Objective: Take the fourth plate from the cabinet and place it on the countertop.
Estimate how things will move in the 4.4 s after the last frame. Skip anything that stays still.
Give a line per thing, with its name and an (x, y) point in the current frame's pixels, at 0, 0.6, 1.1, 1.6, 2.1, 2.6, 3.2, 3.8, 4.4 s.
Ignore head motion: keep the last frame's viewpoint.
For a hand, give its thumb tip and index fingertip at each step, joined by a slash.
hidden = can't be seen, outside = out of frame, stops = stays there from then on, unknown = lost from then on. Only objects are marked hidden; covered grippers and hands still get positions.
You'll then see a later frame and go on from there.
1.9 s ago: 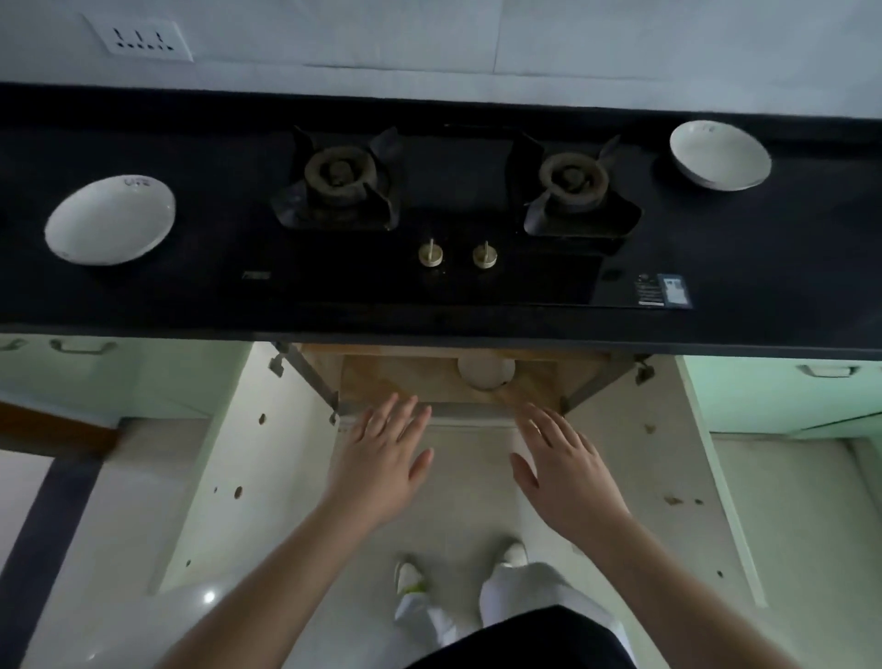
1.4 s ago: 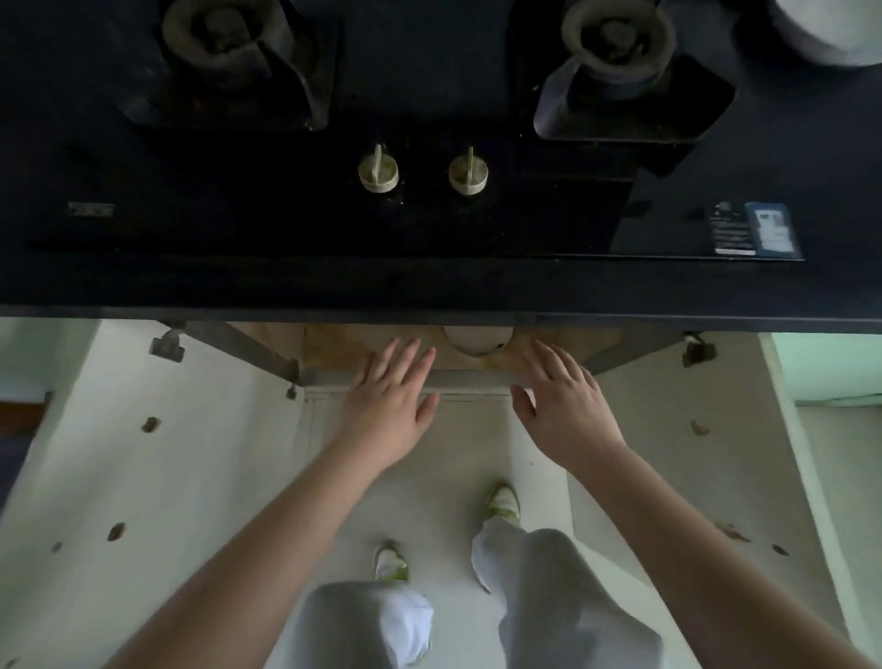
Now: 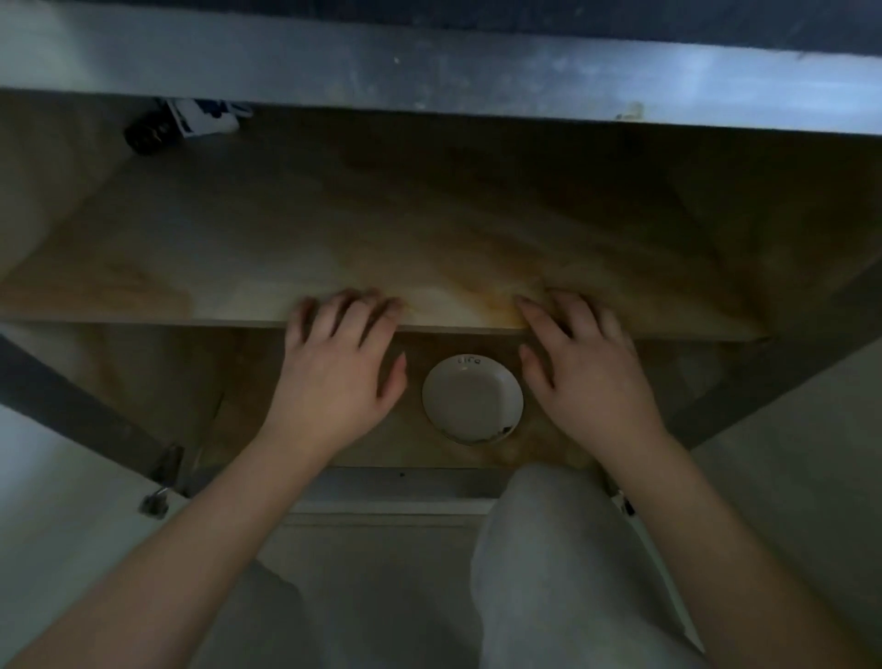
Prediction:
white plate with Life lettering and cartoon cats: (473, 399) (473, 399) (473, 399) (473, 399) (470, 420) (471, 427) (428, 430) (300, 541) hidden
left hand: (400, 355)/(390, 306) (443, 429)/(457, 401) (433, 462)/(444, 421) (431, 457)/(446, 424) (431, 436)/(434, 417) (411, 395)/(434, 416) (361, 395)/(385, 419) (178, 536)/(238, 544) unknown
right hand: (524, 349)/(526, 299) (557, 418)/(537, 400) (514, 444)/(504, 421) (514, 458)/(496, 435) (518, 423)/(518, 410) (514, 408)/(496, 414) (485, 406)/(471, 414) (427, 481)/(413, 504) unknown

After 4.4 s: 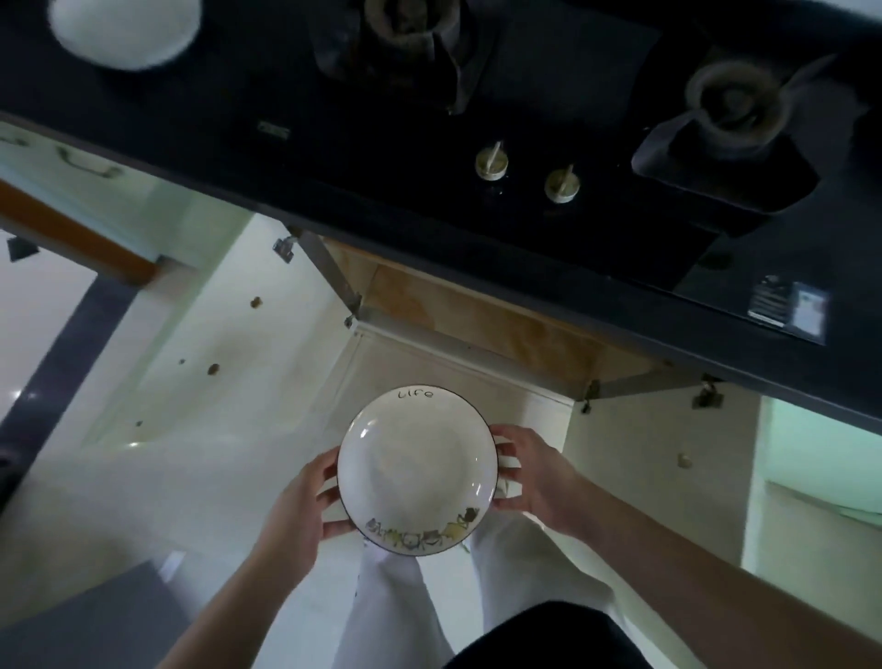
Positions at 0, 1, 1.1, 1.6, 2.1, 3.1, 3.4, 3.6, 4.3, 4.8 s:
white plate with Life lettering and cartoon cats: (418, 470) outside outside hidden hidden outside outside outside outside outside
left hand: (332, 454)/(353, 444) outside outside outside outside outside outside outside outside outside
right hand: (496, 431)/(479, 436) outside outside outside unknown

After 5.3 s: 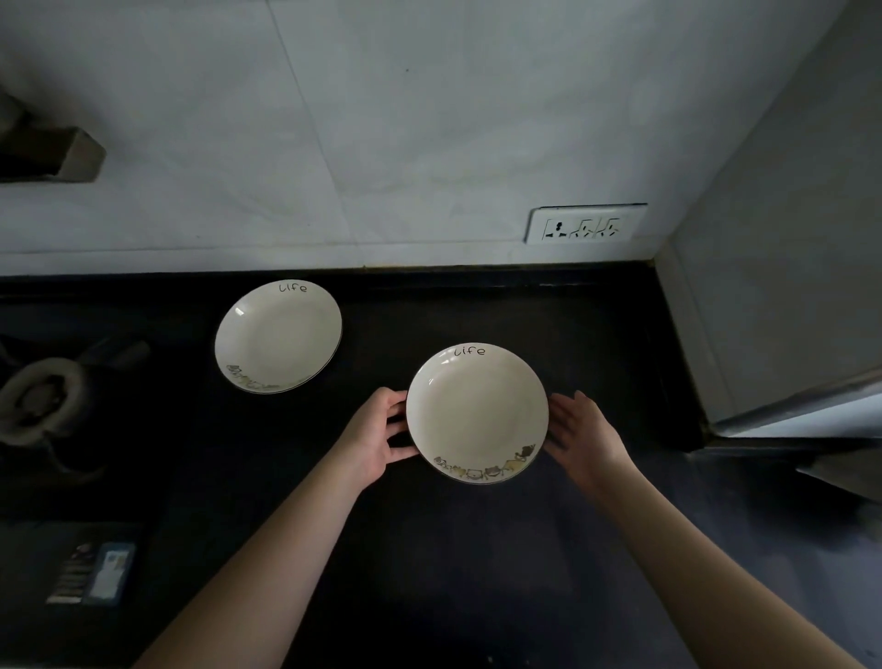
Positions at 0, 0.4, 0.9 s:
white plate with Life lettering and cartoon cats: (477, 412) (475, 368) (475, 339)
left hand: (403, 396)/(413, 393) (400, 357)/(403, 355) (404, 336)/(406, 333)
right hand: (569, 394)/(546, 397) (563, 352)/(546, 357) (557, 321)/(543, 326)

